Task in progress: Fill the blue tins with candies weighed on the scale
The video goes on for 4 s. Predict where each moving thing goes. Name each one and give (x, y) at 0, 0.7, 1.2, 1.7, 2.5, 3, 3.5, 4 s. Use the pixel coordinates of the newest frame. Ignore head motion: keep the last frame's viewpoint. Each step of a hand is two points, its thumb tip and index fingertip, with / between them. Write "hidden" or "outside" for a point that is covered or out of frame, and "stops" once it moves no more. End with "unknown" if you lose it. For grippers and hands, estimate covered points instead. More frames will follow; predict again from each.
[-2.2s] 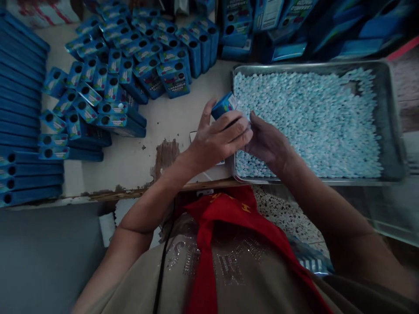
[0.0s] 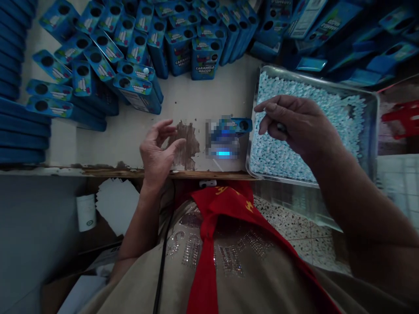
blue candy tin: (230, 128) (230, 128) (205, 114) (131, 114) (25, 113) (11, 102) outside outside
blue candy tin: (137, 93) (137, 93) (137, 93) (137, 93) (148, 120) (226, 129) (231, 128) (231, 128)
left hand: (186, 137)/(171, 121) (208, 136)/(201, 125) (207, 116)/(204, 97) unknown
right hand: (255, 105)/(258, 114) (245, 119)/(244, 119) unknown

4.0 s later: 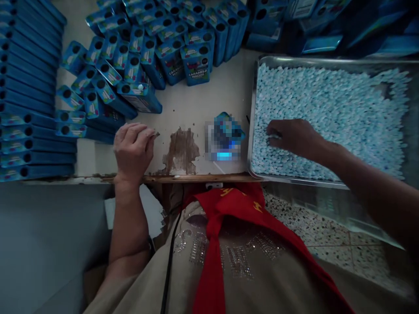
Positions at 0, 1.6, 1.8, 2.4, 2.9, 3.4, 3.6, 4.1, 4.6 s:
blue candy tin: (228, 131) (312, 96) (293, 99) (224, 127) (227, 131) stops
handful of pale blue candies: hidden hidden (265, 124) (284, 121) (307, 100) (272, 111) (261, 112) (256, 109) (254, 116)
left hand: (155, 133)/(154, 136) (296, 96)/(296, 105) (277, 94)/(286, 95) (221, 136)/(204, 124) (165, 144)/(150, 137) (161, 148)/(142, 138) (166, 150)/(147, 138) (207, 146)/(189, 127) (207, 147)/(190, 128)

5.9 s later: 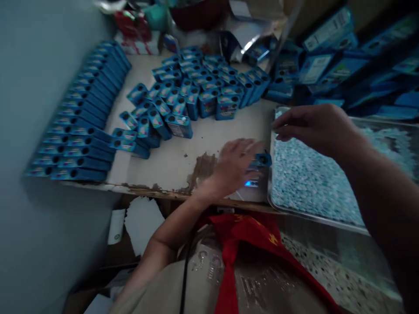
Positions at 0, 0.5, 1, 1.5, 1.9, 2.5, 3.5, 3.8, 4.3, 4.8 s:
blue candy tin: (258, 160) (92, 91) (94, 105) (96, 118) (97, 127) (114, 122) stops
blue candy tin: (179, 126) (179, 126) (174, 130) (173, 130) (174, 138) (192, 138) (245, 160) (248, 162) stops
handful of pale blue candies: hidden hidden hidden hidden hidden hidden hidden (297, 172) (316, 170) (301, 166)
left hand: (257, 171)/(260, 152) (116, 107)/(93, 84) unknown
right hand: (273, 130)/(266, 130) (183, 130)/(183, 131) (170, 134)/(173, 130) (174, 129)/(173, 130) (181, 137)/(177, 143) (250, 139)/(246, 139) (287, 178)/(286, 169) (289, 174)/(290, 173) (304, 165)/(312, 163) (290, 166)/(296, 164)

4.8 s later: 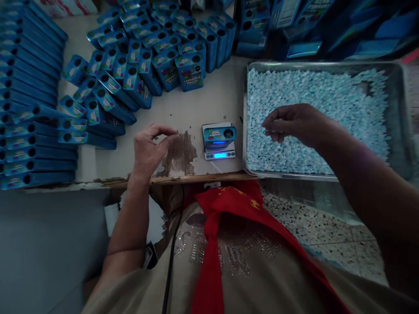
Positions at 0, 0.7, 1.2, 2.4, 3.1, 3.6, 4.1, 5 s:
handful of pale blue candies: (270, 131) (244, 123) (241, 128) (242, 123) (239, 126) (243, 124) hidden hidden
left hand: (175, 137)/(172, 135) (170, 147)/(167, 145) (172, 148)/(169, 145) (185, 146)/(181, 142) (183, 148)/(178, 145) (187, 147)/(183, 144) (188, 145)/(185, 142) (224, 146)/(223, 124)
right hand: (259, 133)/(265, 130) (238, 131)/(228, 134) (232, 135)/(218, 137) (234, 135)/(228, 133) (229, 129)/(220, 130) (234, 128)/(226, 133) (237, 122)/(231, 126) (214, 107)/(218, 110)

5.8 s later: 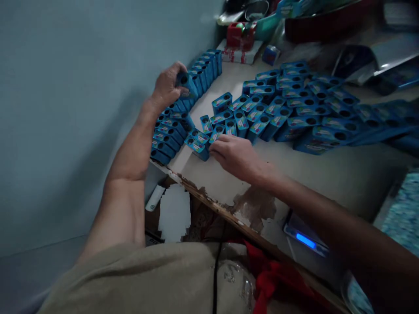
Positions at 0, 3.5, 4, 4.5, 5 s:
blue candy tin: (187, 84) (193, 107) stops
bunch of blue candy tins: (259, 106) hidden hidden (290, 112) (290, 112)
pinch of pale blue candies: hidden hidden outside (411, 239) (374, 226)
right hand: (213, 150)/(211, 158) (411, 264)/(403, 250) outside (383, 233)/(389, 229) (369, 226)/(360, 219)

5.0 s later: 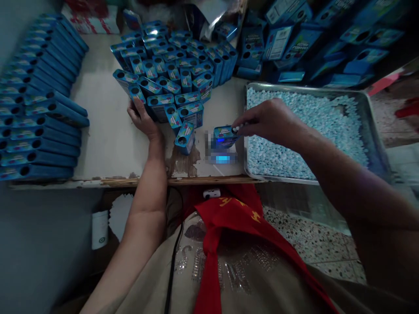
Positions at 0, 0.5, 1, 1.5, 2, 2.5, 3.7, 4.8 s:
blue candy tin: (226, 136) (226, 136) (226, 136) (226, 136) (231, 133) (153, 174) (68, 104) (88, 94)
blue candy tin: (185, 138) (185, 138) (185, 138) (185, 138) (185, 138) (183, 144) (213, 137) (226, 140)
left hand: (134, 89)/(142, 94) (124, 101)/(134, 97) (107, 93)/(118, 90) (228, 136)/(221, 117) (233, 142)/(236, 128) (159, 177)/(163, 163) (91, 102)/(74, 104) (146, 151)/(143, 147)
right hand: (234, 130)/(231, 130) (242, 123)/(244, 122) (267, 139)/(264, 138) (238, 128)/(239, 129) (239, 105)/(242, 103) (186, 145)/(187, 145) (220, 137)/(219, 144) (262, 145)/(257, 144)

